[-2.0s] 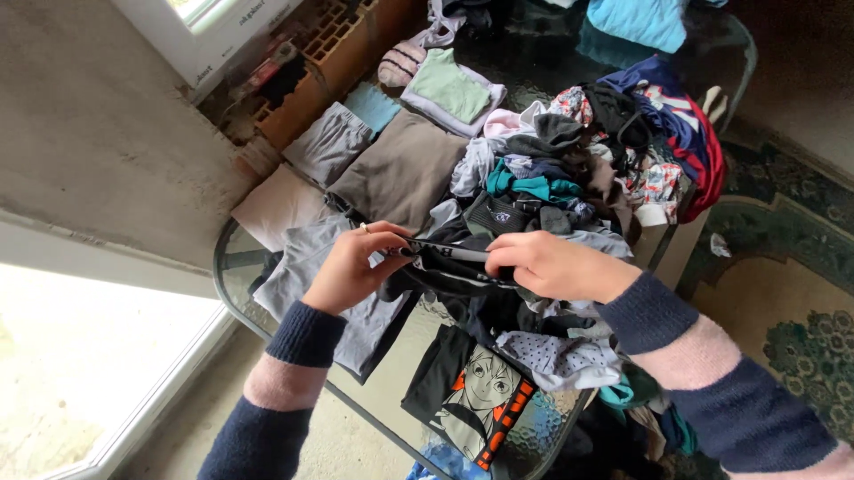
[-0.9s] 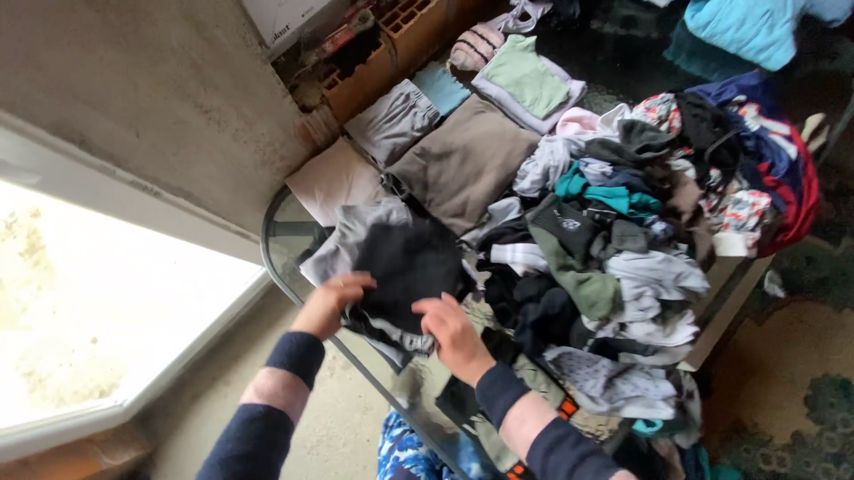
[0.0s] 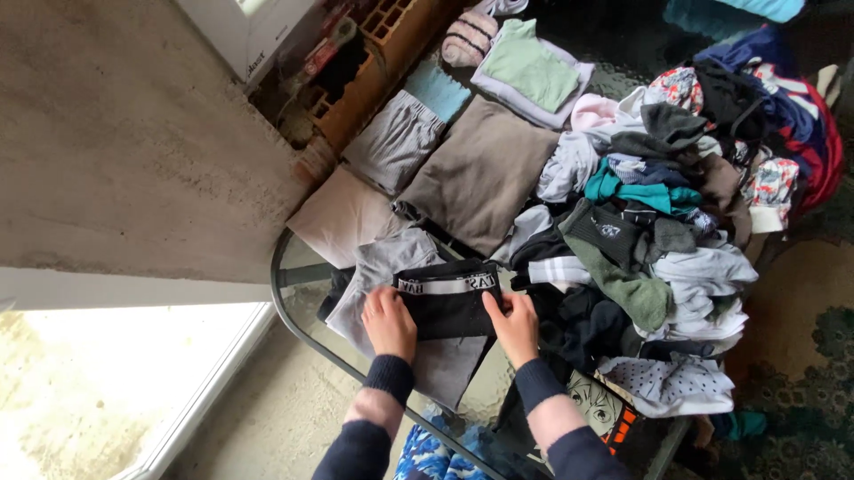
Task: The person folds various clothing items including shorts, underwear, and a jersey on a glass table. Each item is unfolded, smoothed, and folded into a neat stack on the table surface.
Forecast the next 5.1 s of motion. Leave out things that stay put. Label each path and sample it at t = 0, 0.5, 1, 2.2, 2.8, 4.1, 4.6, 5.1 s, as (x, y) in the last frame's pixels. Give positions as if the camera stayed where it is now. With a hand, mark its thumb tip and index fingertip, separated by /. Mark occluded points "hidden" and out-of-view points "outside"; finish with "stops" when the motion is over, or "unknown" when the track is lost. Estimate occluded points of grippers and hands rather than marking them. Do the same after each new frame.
black boxer shorts: (448, 301) (443, 293) (441, 249) (533, 98) (527, 66) (537, 69) stops
white underwear: (631, 104) (631, 104) (631, 104) (631, 104) (631, 104) (637, 108) (766, 83) (748, 318)
left hand: (401, 300)/(395, 291) (472, 338)/(467, 282) (382, 240)/(411, 226) (480, 62)/(476, 72) (492, 28)/(480, 40) (528, 134)/(536, 124) (571, 193)/(576, 184) (607, 256)/(614, 250)
right hand: (485, 297)/(502, 302) (471, 292)/(490, 281) (508, 260)/(499, 245) (580, 90)/(576, 96) (564, 73)/(565, 79) (632, 115)/(633, 108) (778, 93)/(806, 93) (780, 311)/(797, 248)

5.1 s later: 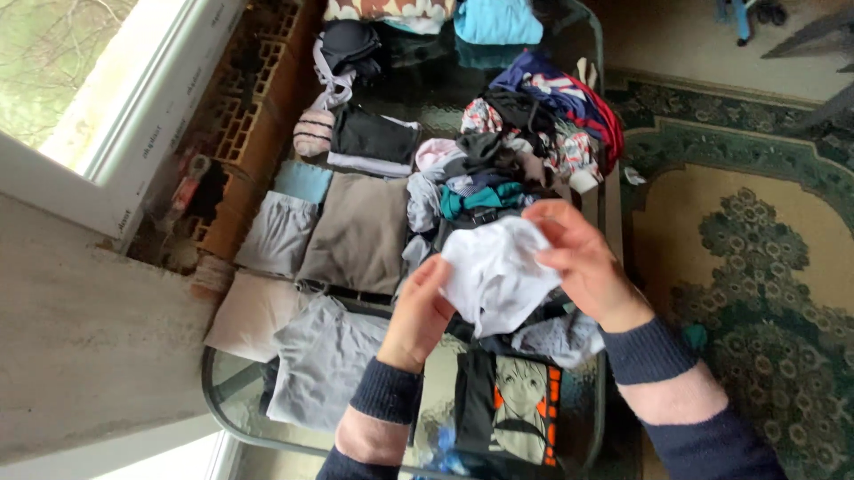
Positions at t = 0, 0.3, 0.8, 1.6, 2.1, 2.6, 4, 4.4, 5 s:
white underwear: (496, 273) (509, 322) (643, 407) (772, 360) (631, 362) (621, 308) (528, 192) (527, 195) (519, 198)
left hand: (445, 264)/(455, 256) (425, 270)/(446, 251) (579, 367)/(592, 329) (692, 375)/(697, 393) (518, 330)/(502, 310) (543, 339)/(514, 304) (487, 266)/(490, 261) (489, 258)/(486, 254) (471, 230)/(470, 227)
right hand: (534, 258)/(528, 211) (562, 321)/(553, 295) (591, 376)/(552, 328) (670, 291)/(665, 298) (663, 404)/(648, 393) (615, 276)/(613, 269) (560, 204)/(545, 199) (523, 193)/(517, 191) (494, 180)/(489, 178)

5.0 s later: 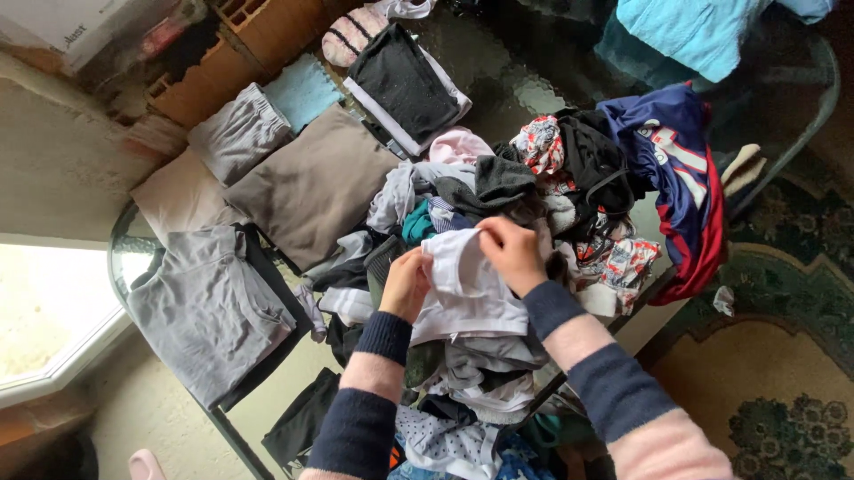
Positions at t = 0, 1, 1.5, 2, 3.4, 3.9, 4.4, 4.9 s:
white underwear: (464, 287) (454, 282) (459, 286) (475, 336) (473, 315) (460, 284) (479, 255) (478, 207)
left hand: (431, 262)/(434, 257) (424, 335)/(421, 319) (415, 340)/(423, 329) (399, 326)/(404, 319) (400, 268)/(386, 213) (379, 249)/(368, 222) (397, 263)/(406, 244) (413, 188)/(412, 180)
right hand: (482, 233)/(477, 227) (486, 296)/(489, 301) (524, 330)/(513, 317) (550, 319)/(542, 316) (588, 278)/(551, 258) (534, 257)/(547, 235) (527, 279)/(543, 232) (539, 204)/(549, 199)

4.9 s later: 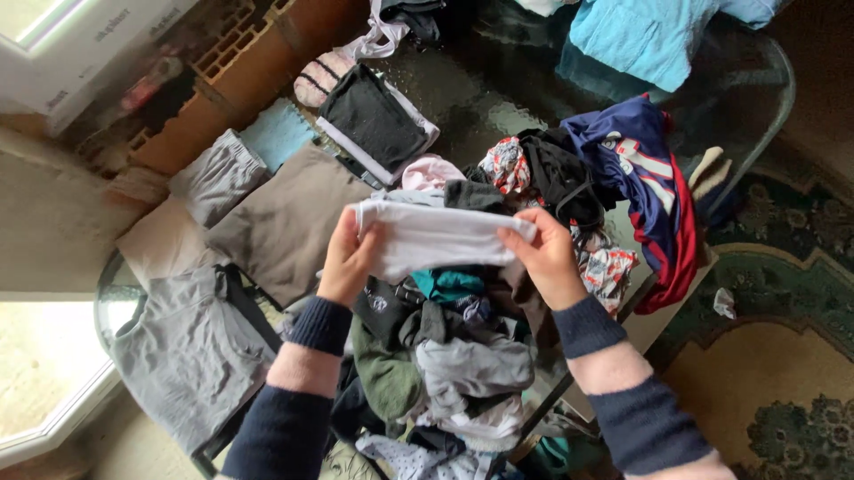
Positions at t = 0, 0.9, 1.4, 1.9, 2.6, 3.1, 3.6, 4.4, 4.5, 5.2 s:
white underwear: (438, 237) (446, 75) (446, 84) (438, 81) stops
navy and red football jersey: (646, 180) (646, 180) (646, 180) (646, 180) (638, 168) (674, 148) (590, 350) outside outside outside
left hand: (377, 223)/(377, 215) (415, 70)/(423, 63) (406, 95)/(418, 78) (455, 163)/(461, 141) (479, 266)/(478, 223) (479, 261)/(473, 218) (488, 479)/(482, 359) outside outside outside
right hand: (499, 229)/(510, 223) (487, 118)/(478, 103) (481, 128)/(475, 113) (476, 124)/(477, 110) (588, 175)/(591, 167) (723, 159)/(718, 131) (646, 400)/(686, 374) outside outside outside

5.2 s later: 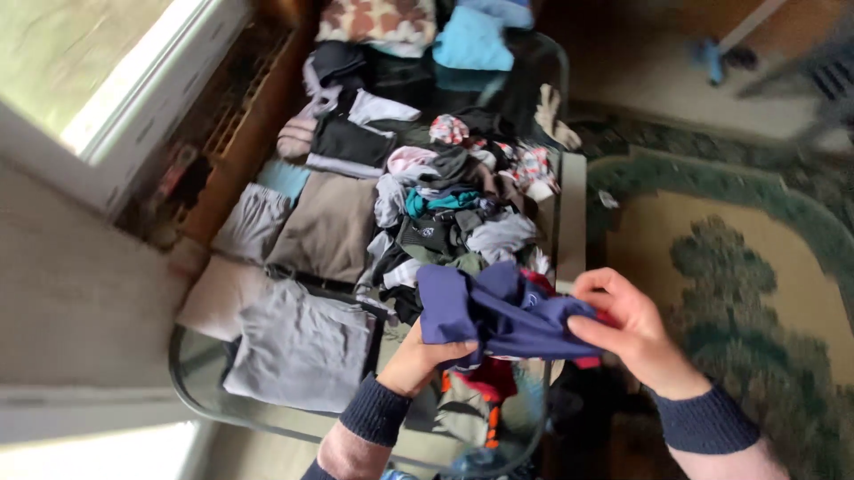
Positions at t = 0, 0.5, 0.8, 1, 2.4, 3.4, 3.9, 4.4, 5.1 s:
navy and red football jersey: (504, 320) outside outside outside outside outside outside outside outside
left hand: (472, 347)/(464, 313) (497, 424)/(503, 371) (457, 383)/(451, 314) (373, 357)/(360, 290) outside outside outside (136, 438)/(157, 415) (247, 455)/(266, 439)
right hand: (572, 324)/(577, 297) outside/(528, 384) (561, 462)/(560, 434) (629, 471)/(631, 447) outside outside outside outside outside

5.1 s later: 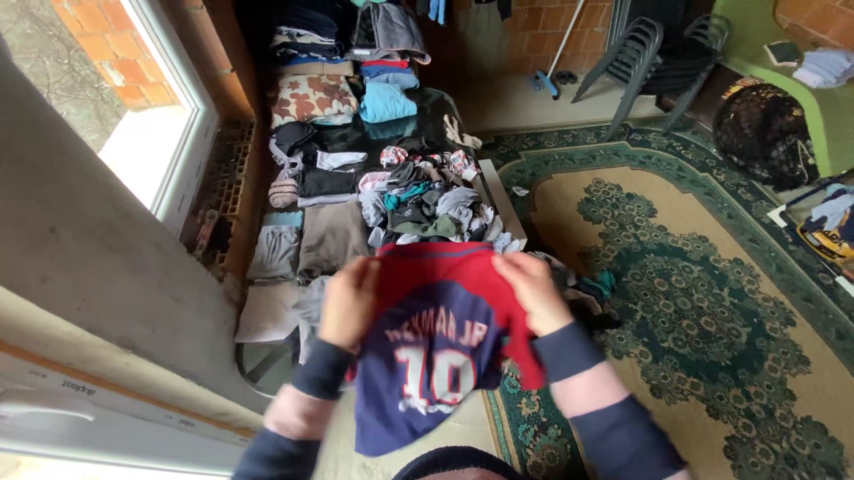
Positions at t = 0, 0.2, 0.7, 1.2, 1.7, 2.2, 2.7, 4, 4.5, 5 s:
navy and red football jersey: (434, 340) (441, 348) (423, 336) (454, 345) (478, 320) (467, 303) (448, 287) (444, 323) (439, 367) (447, 347)
left hand: (374, 265)/(377, 268) (431, 274)/(435, 282) (441, 286)/(450, 283) (420, 300)/(427, 287) (445, 322)/(438, 296) (393, 299)/(386, 299) (400, 313)/(379, 314) (398, 320)/(395, 313) (396, 292)/(405, 302) (418, 335)/(397, 318)
right hand: (487, 256)/(488, 258) (437, 271)/(437, 268) (442, 291)/(439, 273) (438, 270)/(438, 261) (450, 267)/(453, 259) (493, 235)/(491, 226) (516, 211)/(516, 210) (498, 299)/(498, 280) (502, 308)/(459, 311) (469, 335)/(490, 300)

